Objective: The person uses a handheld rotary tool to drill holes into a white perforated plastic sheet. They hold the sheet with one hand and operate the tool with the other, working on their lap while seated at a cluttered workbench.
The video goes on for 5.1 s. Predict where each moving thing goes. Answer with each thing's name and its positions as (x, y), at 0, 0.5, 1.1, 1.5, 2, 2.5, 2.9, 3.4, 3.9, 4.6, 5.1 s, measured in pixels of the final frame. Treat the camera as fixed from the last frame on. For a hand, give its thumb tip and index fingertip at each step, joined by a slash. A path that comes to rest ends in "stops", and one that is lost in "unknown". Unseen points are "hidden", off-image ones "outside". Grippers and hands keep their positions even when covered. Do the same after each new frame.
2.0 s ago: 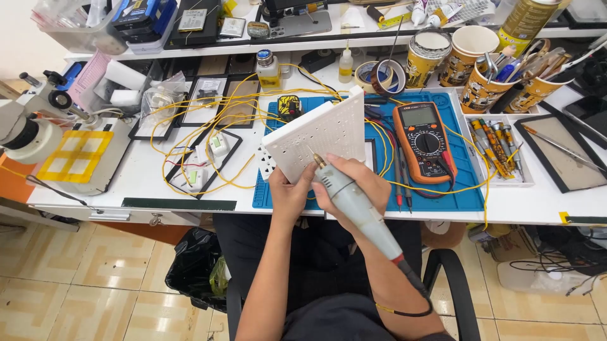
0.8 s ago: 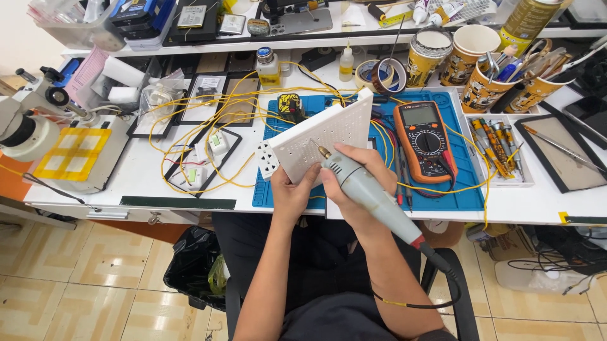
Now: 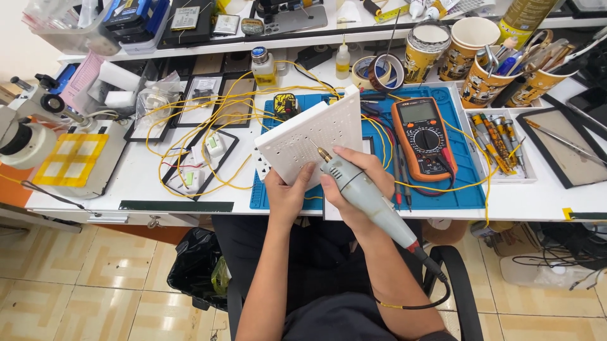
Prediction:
white perforated plastic sheet: (313, 137) (315, 137) (312, 138) (313, 138) (313, 139) (310, 136) (309, 136) (309, 138) (304, 139) (286, 226) (296, 233)
gray corded rotary tool: (369, 200) (366, 197) (353, 204) (373, 189) (374, 182) (354, 192) (375, 193) (367, 191) (376, 196) (431, 259) (379, 255)
left hand: (312, 162)/(302, 153) (313, 165)/(305, 156) (310, 165)/(305, 156) (312, 165)/(306, 154) (312, 165)/(305, 154) (307, 163)/(303, 154) (309, 159)/(300, 148) (310, 162)/(301, 151) (302, 159)/(295, 152) (269, 237)/(270, 210) (282, 237)/(279, 217)
right hand: (322, 168)/(338, 147) (320, 165)/(334, 144) (310, 168)/(321, 151) (317, 157)/(333, 138) (322, 153)/(334, 135) (307, 161)/(311, 141) (326, 159)/(337, 141) (317, 162)/(330, 141) (326, 164)/(339, 144) (374, 238)/(376, 208) (327, 246)/(331, 217)

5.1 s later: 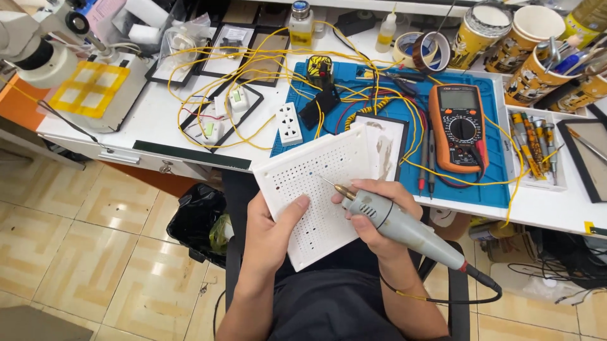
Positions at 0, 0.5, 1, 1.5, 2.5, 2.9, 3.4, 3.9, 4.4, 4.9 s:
white perforated plastic sheet: (318, 197) (300, 202) (308, 226) (346, 260) (341, 233) (311, 202) (335, 229) (338, 231) (335, 221) (336, 219)
gray corded rotary tool: (405, 230) (501, 230) (471, 247) (364, 237) (339, 225) (475, 264) (452, 283) (443, 281) (430, 290) (425, 292)
left hand: (304, 198)/(302, 178) (275, 189)/(227, 165) (297, 205)/(305, 185) (348, 241)/(341, 231) (326, 235)/(310, 256) (302, 210)/(230, 163) (314, 235)/(308, 201) (318, 240)/(314, 206) (320, 235)/(311, 202) (321, 236)/(312, 200)
right hand: (351, 213)/(359, 185) (461, 192)/(504, 184) (472, 251)/(491, 183) (342, 252)/(352, 196) (342, 240)/(322, 198) (453, 275)/(454, 223) (418, 286)/(421, 240) (413, 289)/(416, 233) (384, 289)/(386, 240) (379, 291)/(382, 245)

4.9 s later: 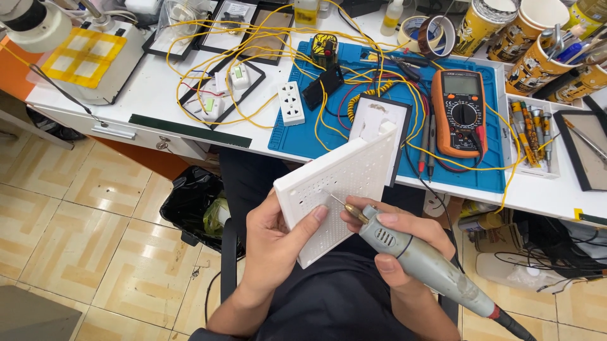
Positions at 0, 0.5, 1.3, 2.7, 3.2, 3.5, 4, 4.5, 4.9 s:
white perforated plastic sheet: (338, 195) (337, 194) (339, 197) (337, 193) (323, 194) (326, 192) (328, 192) (326, 188) (321, 187)
gray corded rotary tool: (425, 262) (424, 260) (431, 257) (436, 255) (413, 263) (425, 264) (436, 263) (433, 254) (418, 260)
left hand: (323, 211)/(315, 177) (324, 212)/(313, 176) (323, 213)/(314, 179) (326, 211)/(320, 178) (312, 211)/(299, 175) (314, 207)/(309, 180) (311, 206)/(301, 177) (316, 205)/(310, 177) (312, 204)/(302, 171)
right hand: (381, 261)/(384, 219) (379, 257)/(381, 217) (390, 253)/(392, 214) (383, 240)/(389, 204) (357, 253)/(367, 220) (351, 237)/(365, 199) (374, 241)/(383, 208) (361, 226)/(375, 196) (349, 232)/(363, 200)

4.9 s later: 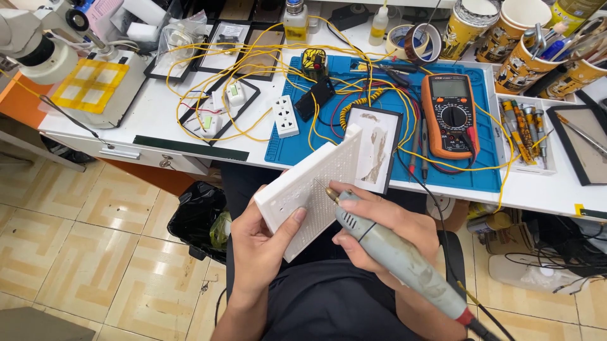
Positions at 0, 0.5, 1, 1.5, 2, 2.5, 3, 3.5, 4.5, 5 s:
white perforated plastic sheet: (310, 194) (310, 193) (319, 198) (322, 199) (325, 191) (321, 199) (324, 199) (323, 194) (321, 199) (321, 198)
gray corded rotary tool: (399, 259) (396, 251) (429, 221) (439, 220) (405, 246) (430, 257) (428, 254) (427, 249) (430, 236) (419, 249)
left hand: (302, 211)/(292, 179) (302, 208)/(292, 182) (308, 211)/(302, 182) (308, 216)/(299, 188) (312, 206)/(306, 185) (302, 209)/(294, 183) (308, 213)/(298, 186) (314, 213)/(308, 186) (305, 216)/(298, 186) (307, 212)/(300, 185)
right hand: (334, 235)/(344, 204) (331, 235)/(339, 196) (364, 215)/(368, 187) (372, 212)/(373, 185) (341, 222)/(352, 190) (362, 236)/(375, 206) (363, 237)/(375, 206) (357, 226)/(369, 195) (362, 231)/(364, 197) (356, 235)/(360, 201)

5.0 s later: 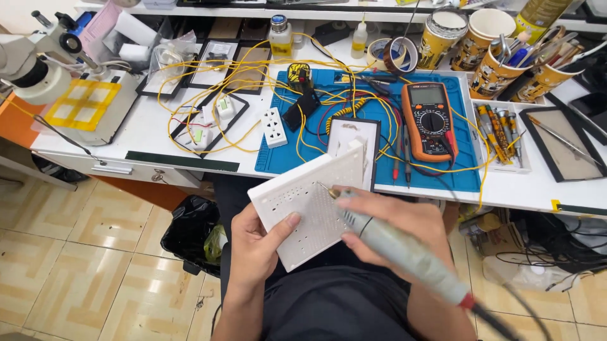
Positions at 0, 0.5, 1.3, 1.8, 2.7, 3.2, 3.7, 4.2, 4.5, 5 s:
white perforated plastic sheet: (309, 205) (310, 205) (311, 204) (305, 209) (296, 205) (295, 206) (302, 206) (303, 205) (300, 203) (295, 206)
gray corded rotary tool: (400, 246) (414, 250) (409, 246) (412, 237) (364, 265) (389, 266) (398, 256) (401, 253) (382, 258) (369, 263)
left hand: (296, 218)/(289, 192) (293, 216)/(285, 190) (297, 221)/(287, 189) (288, 227)/(278, 199) (283, 222)/(273, 197) (278, 217)/(270, 191) (286, 218)/(277, 192) (289, 220)/(279, 194) (287, 220)/(277, 191) (283, 220)/(275, 195)
right hand: (342, 237)/(344, 204) (352, 237)/(363, 205) (348, 235)/(358, 202) (357, 232)/(358, 200) (317, 235)/(323, 221) (332, 239)/(337, 217) (340, 232)/(349, 207) (344, 232)/(353, 203) (327, 232)/(333, 206) (319, 231)/(323, 213)

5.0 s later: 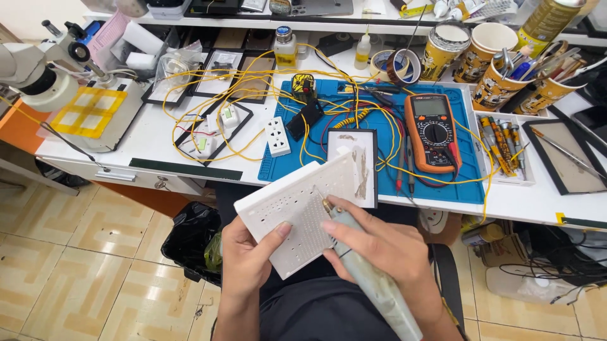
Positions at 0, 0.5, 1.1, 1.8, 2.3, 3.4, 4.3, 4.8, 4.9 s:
gray corded rotary tool: (373, 273) (375, 272) (413, 266) (411, 268) (412, 268) (412, 251) (397, 268) (422, 261) (424, 260)
right hand: (322, 239)/(326, 221) (324, 243)/(328, 227) (355, 245)/(363, 216) (352, 248)/(362, 218) (353, 246)/(362, 218) (351, 230)/(359, 197) (343, 250)/(348, 222) (366, 239)/(373, 208) (365, 239)/(372, 207)

